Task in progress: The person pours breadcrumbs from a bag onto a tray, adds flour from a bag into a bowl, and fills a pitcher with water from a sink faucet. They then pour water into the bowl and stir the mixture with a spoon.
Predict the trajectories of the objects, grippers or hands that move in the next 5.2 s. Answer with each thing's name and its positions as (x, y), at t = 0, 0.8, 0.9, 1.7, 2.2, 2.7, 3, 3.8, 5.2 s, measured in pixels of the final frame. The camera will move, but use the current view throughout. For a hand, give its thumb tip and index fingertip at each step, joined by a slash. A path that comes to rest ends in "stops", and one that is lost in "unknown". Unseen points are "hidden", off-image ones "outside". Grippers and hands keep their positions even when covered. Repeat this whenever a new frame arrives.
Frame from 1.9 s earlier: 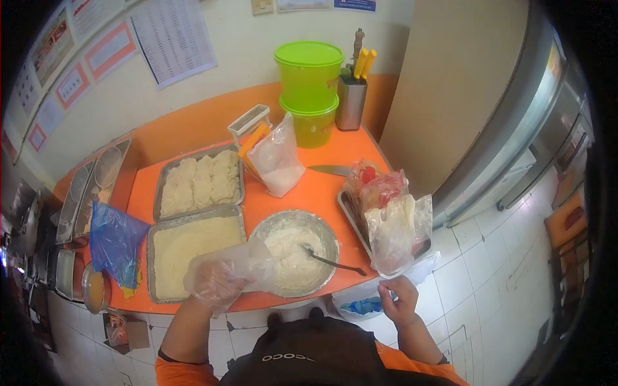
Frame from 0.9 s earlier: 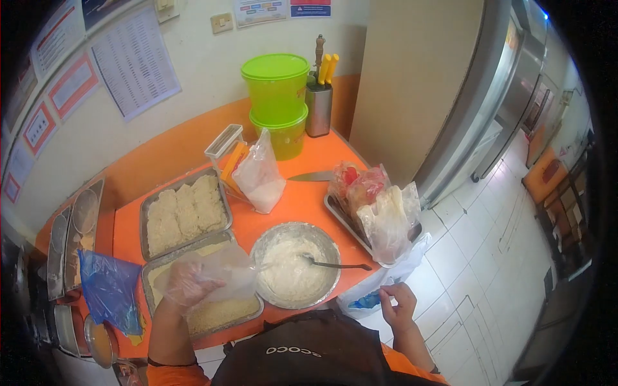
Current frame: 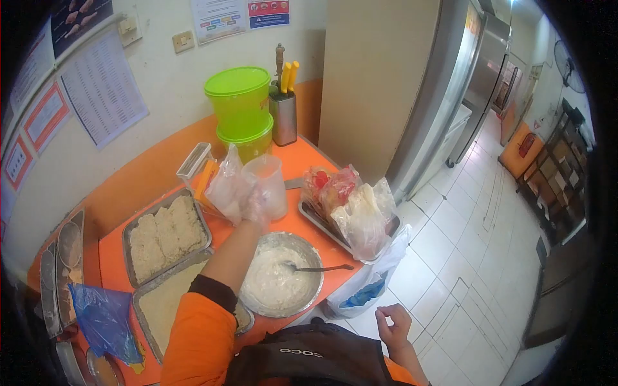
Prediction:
long-handled metal spoon: (317, 269) (286, 271) (275, 280) (279, 265) (310, 274) (296, 304) (275, 277) (302, 283) (281, 266)
left hand: (258, 183)/(260, 182) (226, 317)/(235, 309) (240, 322)/(250, 314) (251, 313)/(261, 310) (262, 313)/(262, 312) stops
right hand: (379, 312)/(381, 311) (300, 279)/(301, 276) (293, 287)/(294, 286) (294, 267)/(294, 265) (325, 276)/(329, 276) (305, 307)/(309, 309) (287, 287)/(292, 292) (312, 283)/(316, 283) (296, 270)/(300, 269)

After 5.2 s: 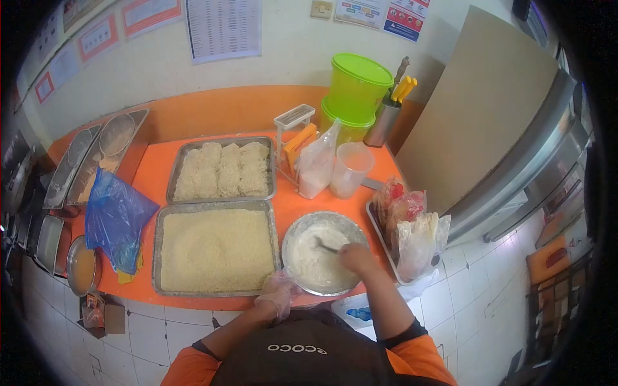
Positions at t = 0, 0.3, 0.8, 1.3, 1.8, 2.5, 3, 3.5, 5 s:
long-handled metal spoon: (331, 249) (327, 250) (350, 255) (323, 267) (338, 252) (335, 261) (330, 251) (344, 247) (337, 239)
left hand: (296, 286)/(297, 280) (296, 283)/(296, 276) (297, 283)/(295, 275) (298, 281)/(294, 268) (295, 282)/(294, 276) stops
right hand: (345, 259)/(346, 260) (344, 257)/(345, 257) (362, 259)/(363, 261) (340, 273)/(337, 273) (352, 267)/(352, 266) (352, 265)/(356, 265) (345, 259)/(346, 259) (351, 253)/(352, 253) (347, 250)/(347, 246)

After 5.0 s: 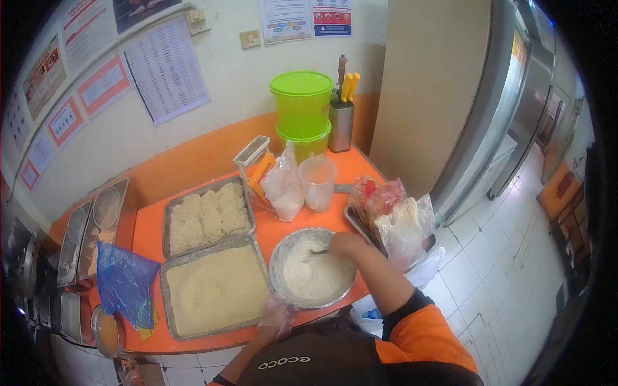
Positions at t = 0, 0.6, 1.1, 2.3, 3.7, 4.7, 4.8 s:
long-handled metal spoon: (322, 252) (317, 255) (326, 262) (321, 253) (336, 281) (321, 265) (327, 281)
right hand: (333, 260)/(333, 256) (324, 259)/(329, 257) (333, 257)/(339, 254) (329, 259)/(330, 254) (349, 280)/(350, 277) (334, 276)/(335, 275) (342, 276)/(344, 276)

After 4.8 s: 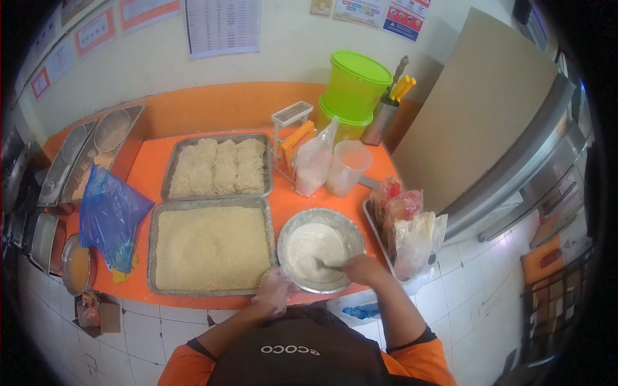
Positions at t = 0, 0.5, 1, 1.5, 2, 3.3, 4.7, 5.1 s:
long-handled metal spoon: (334, 268) (331, 251) (346, 239) (329, 260) (338, 237) (324, 243) (357, 270) (354, 271)
left hand: (292, 278)/(292, 274) (293, 278)/(291, 273) (294, 280)/(293, 275) (293, 277)/(293, 273) (294, 277)/(293, 272) (294, 277)/(293, 273) (247, 268)/(247, 267) (218, 257)/(218, 256)
right hand: (351, 267)/(351, 268) (347, 259)/(347, 260) (351, 244)/(354, 245) (344, 253)/(346, 252) (344, 244)/(347, 244) (343, 243)/(344, 243) (374, 289)/(366, 279) (368, 287)/(363, 279)

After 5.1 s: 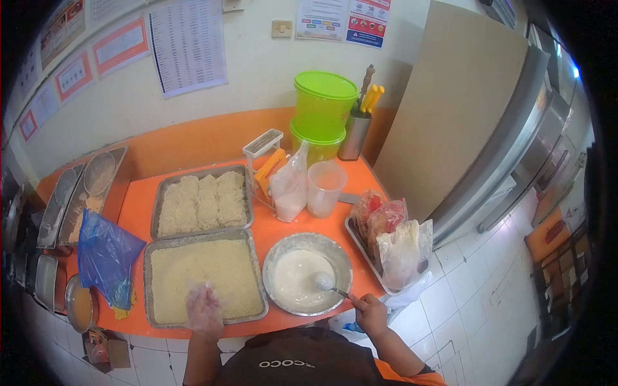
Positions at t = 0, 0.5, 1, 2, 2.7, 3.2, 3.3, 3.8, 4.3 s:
long-handled metal spoon: (339, 290) (345, 260) (339, 186) hidden hidden hidden hidden hidden hidden
left hand: (204, 290)/(204, 289) (187, 297)/(188, 298) (181, 301)/(182, 298) (340, 296)/(336, 300) (428, 291)/(420, 284) (424, 315)/(424, 312) (416, 315)/(420, 314) (415, 313)/(415, 310) (299, 303)/(298, 303)
right hand: (356, 305)/(350, 297) (361, 276)/(354, 274) (391, 186)/(384, 180) (399, 248)/(403, 238) (449, 244)/(425, 233) (447, 266)/(434, 248) (443, 264)/(433, 247) (440, 250)/(450, 235) (425, 226)/(428, 227)

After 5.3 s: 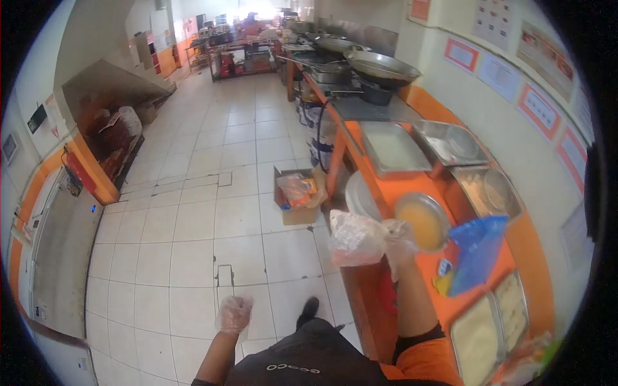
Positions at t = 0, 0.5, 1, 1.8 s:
clear flour-dusted plastic bag: (357, 238) (317, 199) (299, 181) (310, 130)

